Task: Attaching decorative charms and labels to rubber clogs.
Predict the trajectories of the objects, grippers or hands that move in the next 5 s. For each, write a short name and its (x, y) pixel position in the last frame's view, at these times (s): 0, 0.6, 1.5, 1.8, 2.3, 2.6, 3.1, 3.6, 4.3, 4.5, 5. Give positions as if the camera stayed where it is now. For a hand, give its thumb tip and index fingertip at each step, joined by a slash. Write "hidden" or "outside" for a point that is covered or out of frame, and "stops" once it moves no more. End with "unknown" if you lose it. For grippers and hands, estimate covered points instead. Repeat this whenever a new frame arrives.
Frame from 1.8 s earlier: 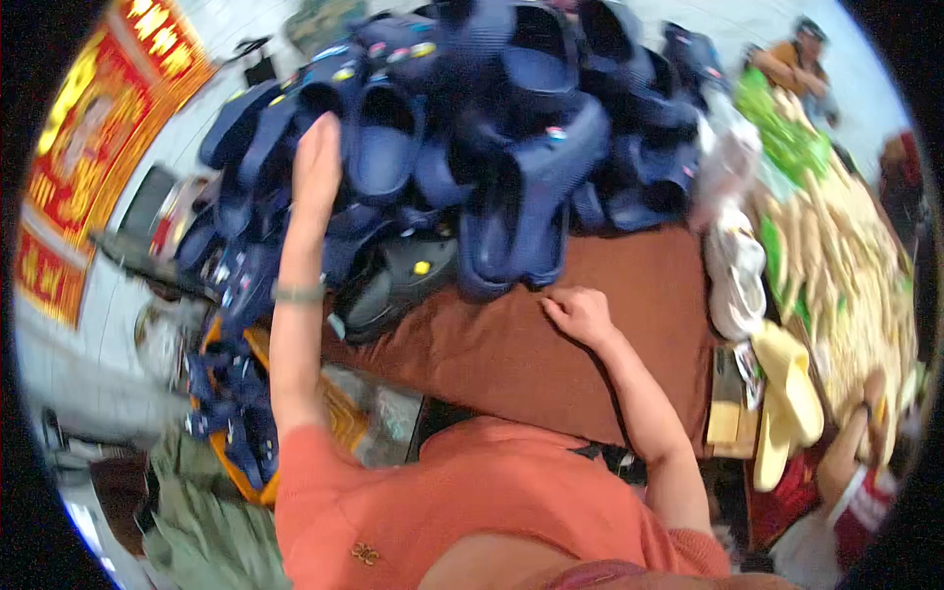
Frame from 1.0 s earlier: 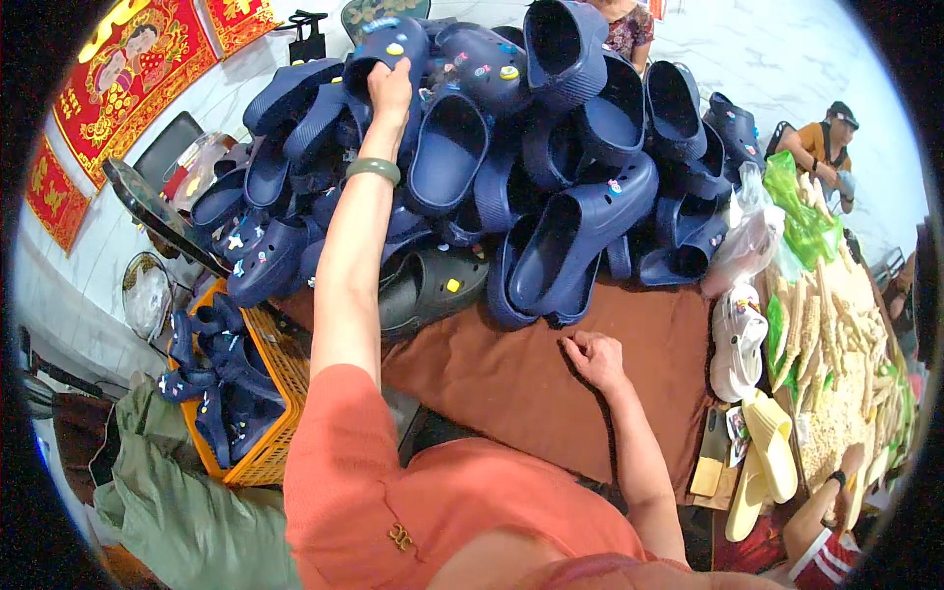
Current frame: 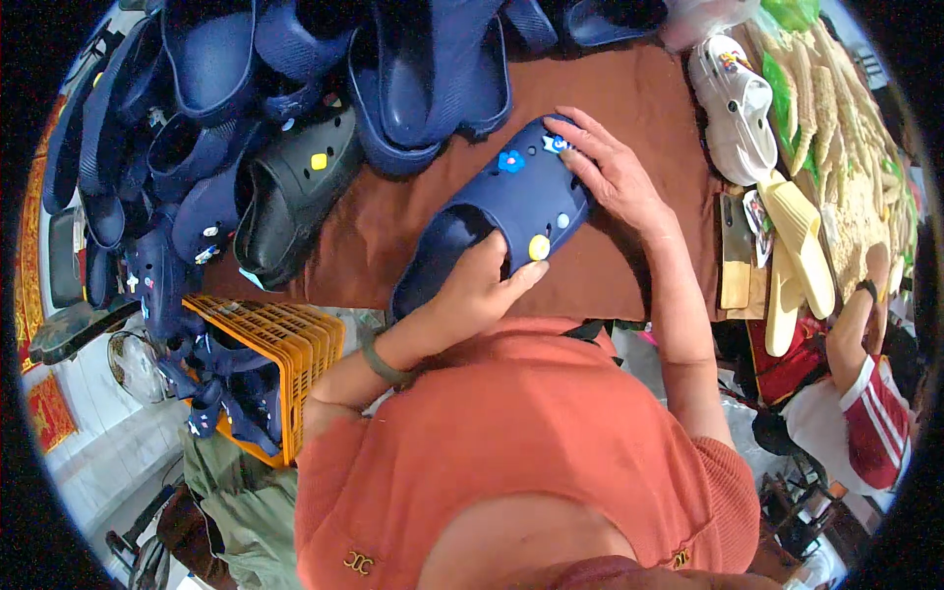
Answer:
navy blue rubber clog: (494, 214) (494, 215) (496, 222) (506, 215) (501, 199) (499, 195) (498, 190) (495, 190) (501, 192) (500, 195) (490, 205)
blue and white Alice label charm: (556, 145) hidden hidden (621, 140) hidden hidden hidden hidden hidden hidden (647, 163)
round yellow charm: (538, 248) (545, 254) (551, 260) (548, 254) (542, 231) (543, 226) (542, 220) (545, 217) (592, 186) (596, 173) (606, 143)
small round pale blue charm: (562, 221) (566, 224) (570, 234) (571, 228) (565, 205) (564, 194) (569, 174) hidden hidden hidden (621, 140)
left hand: (540, 263)/(537, 232) (539, 229)/(554, 206) (547, 237)/(559, 220) (547, 224)/(565, 205) (530, 199)/(551, 194) (529, 197)/(545, 185) (525, 191)/(537, 176) (526, 196)/(520, 220) (530, 210)/(509, 238) (524, 224)/(492, 242) (520, 203)/(527, 189)
right hand: (566, 159)/(552, 125) (548, 147)/(577, 149) (513, 181)/(545, 170) (573, 140)/(585, 139) (568, 227)/(574, 173) (564, 213)/(570, 179) (567, 175)/(569, 166) (587, 153)/(592, 170) (590, 173)/(584, 176) (641, 120)/(638, 118) (669, 131)/(670, 129)

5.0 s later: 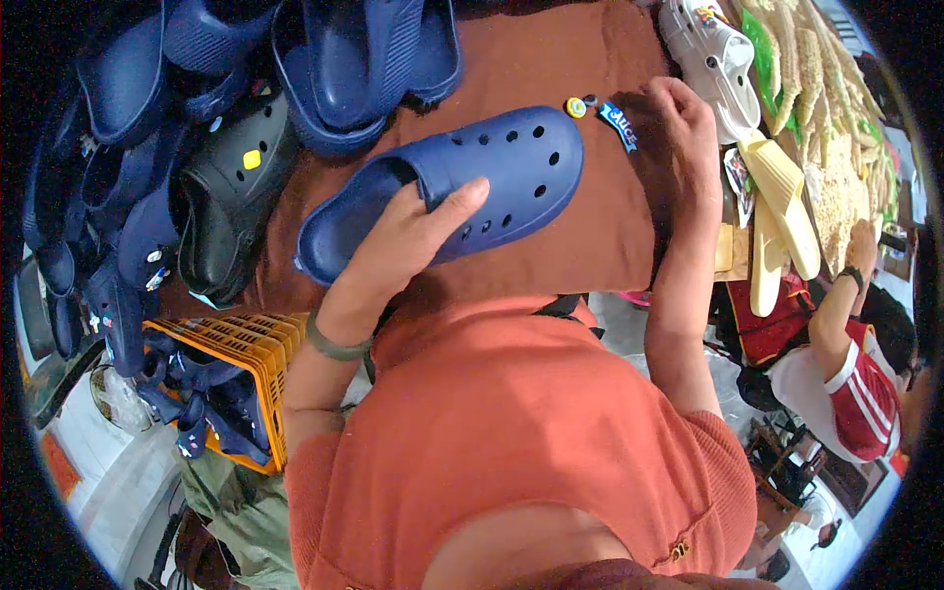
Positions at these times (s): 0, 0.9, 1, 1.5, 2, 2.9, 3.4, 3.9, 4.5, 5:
navy blue rubber clog: (447, 189) (447, 195) (446, 194) (457, 200) (443, 196) (473, 193) (501, 197) (491, 202) (500, 200) (486, 198)
blue and white Alice label charm: (619, 125) (572, 155) (565, 153) (567, 163) (537, 159) (586, 168) (578, 172) (557, 169) (567, 167) (576, 172)
blue flower charm: hidden (607, 111) (607, 111) (607, 111) (607, 111) (598, 115) (588, 99) (625, 125) (657, 141) (644, 135)
left hand: (481, 184)/(487, 165) (500, 192)/(514, 173) (501, 194)/(514, 175) (509, 230)/(517, 202) (470, 220)/(476, 198) (522, 206)/(535, 193) (502, 222)/(518, 203) (489, 206)/(489, 179) (496, 208)/(496, 182) (504, 206)/(515, 188)
right hand: (644, 91)/(643, 88) (570, 153)/(577, 147) (564, 153)/(574, 143) (562, 157)/(575, 106) (638, 107)/(636, 104) (603, 121)/(602, 106) (585, 105)/(584, 97) (616, 140)/(628, 122) (650, 157)/(660, 142) (641, 148)/(650, 128)

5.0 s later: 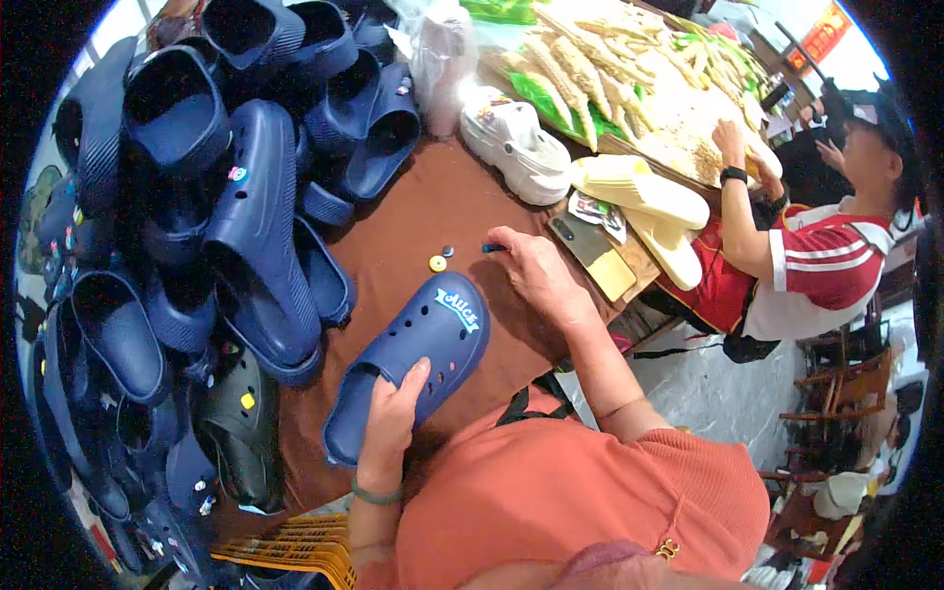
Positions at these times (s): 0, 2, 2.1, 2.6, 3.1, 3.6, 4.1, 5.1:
navy blue rubber clog: (410, 361) (408, 366) (408, 369) (393, 382) stops
blue flower charm: (490, 248) (477, 262) (471, 264) (422, 304) (402, 315) (413, 315) (396, 327) (395, 331)
right hand: (496, 257)/(493, 239) (485, 268)/(480, 254) (479, 270)/(474, 255) (436, 301)/(428, 290) (415, 312)/(406, 303) (432, 315)/(418, 304) (416, 325)/(400, 318) (413, 330)/(406, 322)

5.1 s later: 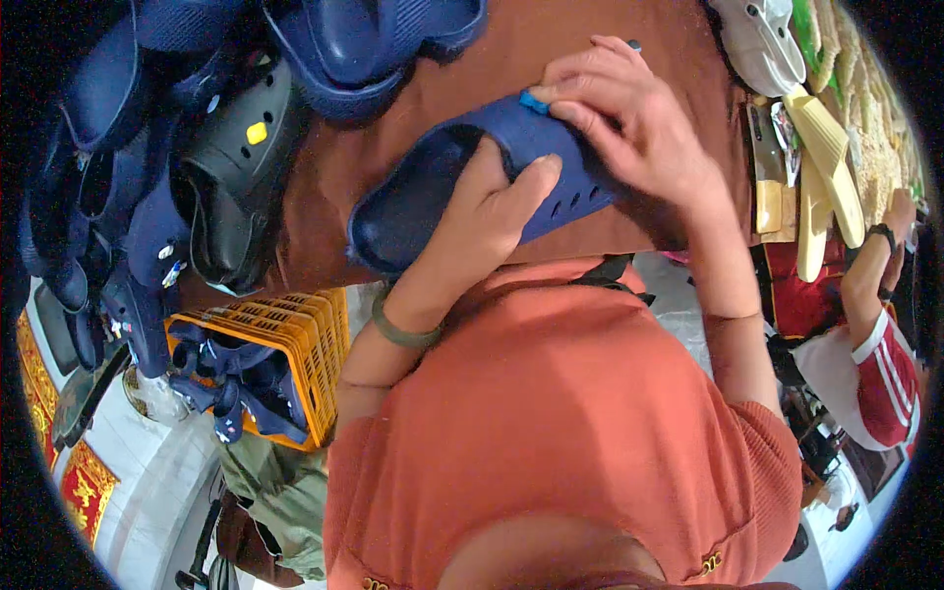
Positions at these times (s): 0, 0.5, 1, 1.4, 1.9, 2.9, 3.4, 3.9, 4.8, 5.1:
navy blue rubber clog: (484, 177) (497, 179) (500, 177) (498, 175) (491, 135) (479, 145) (474, 138) stops
blue and white Alice label charm: hidden (638, 155) (637, 154) (636, 156) (597, 80) (594, 73) (592, 66) (594, 78) (587, 68) (592, 68)
blue flower charm: (534, 102) (529, 110) (526, 102) (522, 103) (485, 71) (489, 70) (489, 67) (485, 68) (476, 64) (485, 65)
round yellow charm: hidden hidden hidden hidden (612, 44) (554, 160) (538, 155) (551, 154) (539, 154) (542, 162)
left hand: (550, 161)/(558, 122) (551, 163)/(559, 139) (548, 158)/(551, 129) (544, 157)/(540, 123) (499, 112)/(502, 100) (510, 108)/(527, 135) (516, 114)/(525, 137) (556, 162)/(523, 133) (529, 159)/(485, 154) (533, 181)/(510, 149)
right hand: (560, 113)/(550, 97) (592, 112)/(564, 105) (590, 118)/(557, 101) (586, 102)/(545, 90) (624, 52)/(618, 36) (560, 159)/(577, 143) (549, 151)/(566, 141) (570, 160)/(571, 146) (569, 161)/(558, 138) (560, 171)/(551, 147)

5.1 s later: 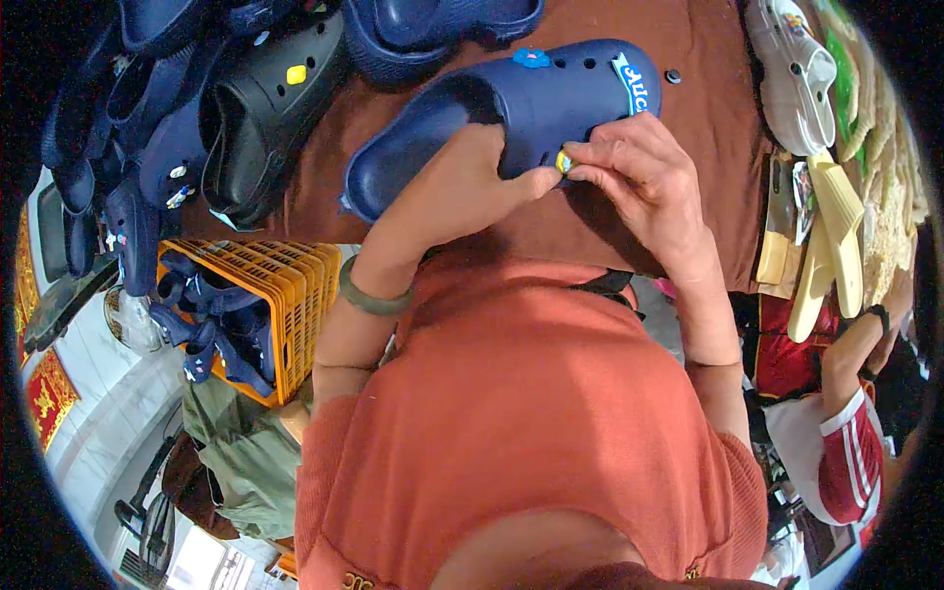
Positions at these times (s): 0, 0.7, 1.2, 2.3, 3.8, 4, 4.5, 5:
navy blue rubber clog: (501, 124) (510, 125) (499, 126) (509, 118) (510, 130) (574, 113) (606, 72) (600, 79)
blue and white Alice label charm: (633, 84) (636, 93) (634, 112) hidden (608, 103) (638, 78) (689, 36) (694, 39)
blue flower charm: (531, 58) (536, 62) (532, 66) (514, 61) (509, 67) (583, 37) (604, 14) (611, 16)
round yellow charm: (565, 161) (574, 163) (570, 165) (544, 152) (543, 158) (626, 131) (656, 94) (661, 99)
small round pale blue charm: (673, 77) (664, 69) (605, 63) hidden hidden hidden (664, 14) (663, 14)
left hand: (552, 178)/(536, 144) (560, 182)/(556, 138) (557, 184)/(549, 140) (533, 168)/(520, 151) (535, 177)/(517, 151) (617, 147)/(610, 124) (647, 79)/(640, 72) (518, 60)/(516, 29)
right hand: (580, 174)/(576, 149) (679, 85)/(675, 64) (613, 75)/(615, 55) (555, 84)/(569, 77) (546, 78)/(530, 61) (613, 44)/(601, 9) (700, 68)/(684, 72) (779, 76)/(741, 103)

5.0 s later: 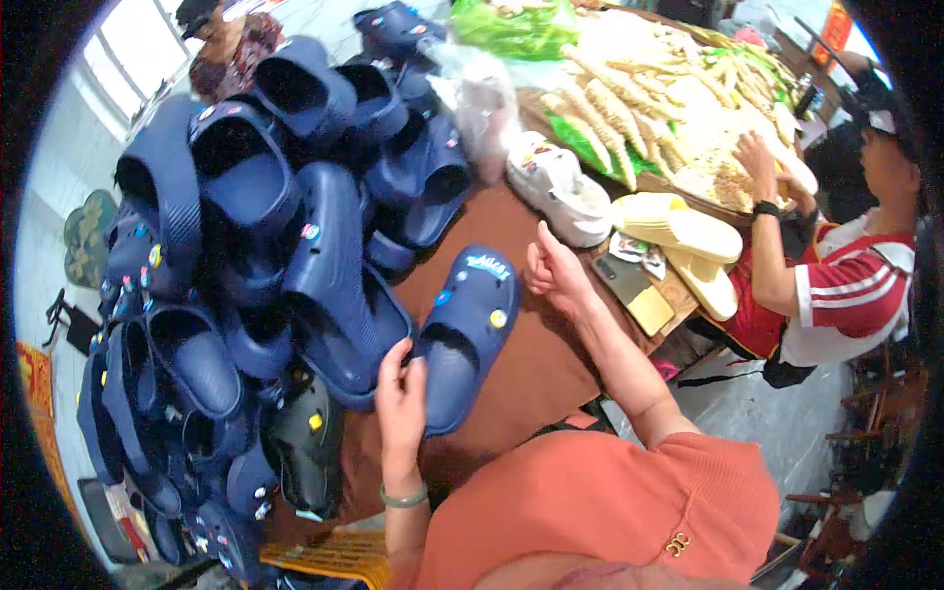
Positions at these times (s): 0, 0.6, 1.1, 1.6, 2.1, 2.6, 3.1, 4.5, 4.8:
navy blue rubber clog: (463, 336) (487, 326) (525, 207) (262, 49) (104, 325) (124, 349) stops
blue flower charm: (443, 298) (463, 290) hidden hidden hidden hidden hidden hidden hidden
round yellow charm: (499, 319) (519, 296) hidden hidden hidden hidden hidden hidden hidden
left hand: (417, 362)/(407, 341) (463, 349)/(456, 331) (460, 343)/(469, 327) (489, 340)/(494, 339) (486, 366)/(489, 359) (493, 357)/(492, 346) (494, 360)/(491, 358) (319, 323)/(293, 307) (218, 213)/(176, 205)
right hand: (547, 221)/(541, 268) (509, 346)/(533, 283) (539, 234)/(521, 225) (538, 250)/(506, 260) (108, 303)/(101, 273) outside outside outside (568, 578)/outside

